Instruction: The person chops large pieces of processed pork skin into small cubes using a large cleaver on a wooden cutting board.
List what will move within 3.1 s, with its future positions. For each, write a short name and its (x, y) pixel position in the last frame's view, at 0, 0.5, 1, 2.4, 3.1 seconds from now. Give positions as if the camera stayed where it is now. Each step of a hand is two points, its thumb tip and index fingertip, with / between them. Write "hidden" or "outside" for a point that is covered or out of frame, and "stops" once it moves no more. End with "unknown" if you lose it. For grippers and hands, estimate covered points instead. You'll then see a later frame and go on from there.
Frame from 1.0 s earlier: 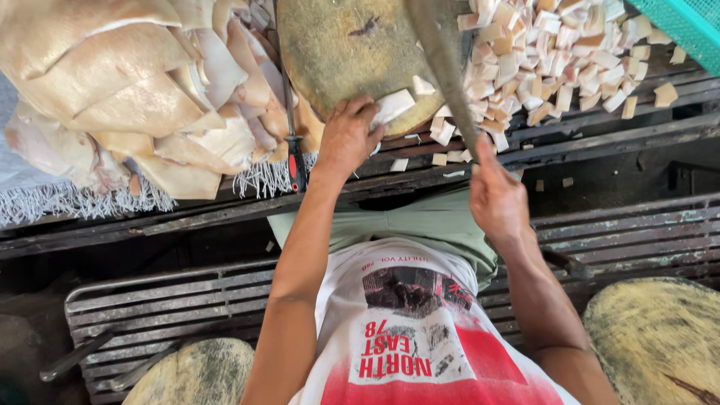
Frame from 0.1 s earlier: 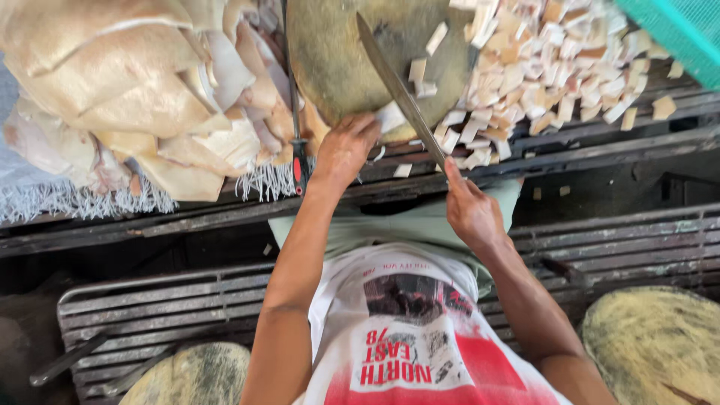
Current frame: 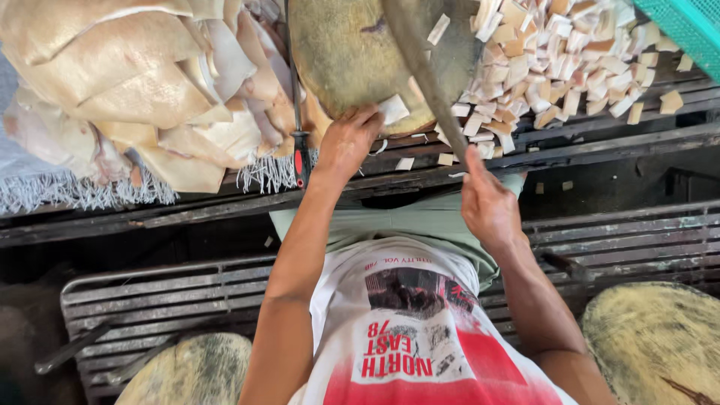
large steel cleaver: (428, 83) (418, 87) (402, 94) (116, 23) (501, 44)
large pale sheet of pork skin: (92, 18) (92, 18) (92, 18) (33, 21) (416, 53)
left hand: (373, 131)/(377, 118) (377, 131)/(376, 122) (374, 130)/(376, 120) (45, 56)/(1, 19) (369, 53)/(373, 43)
right hand: (470, 188)/(473, 157) (466, 198)/(469, 163) (453, 198)/(453, 166) (169, 76)/(152, 21) (478, 153)/(505, 109)

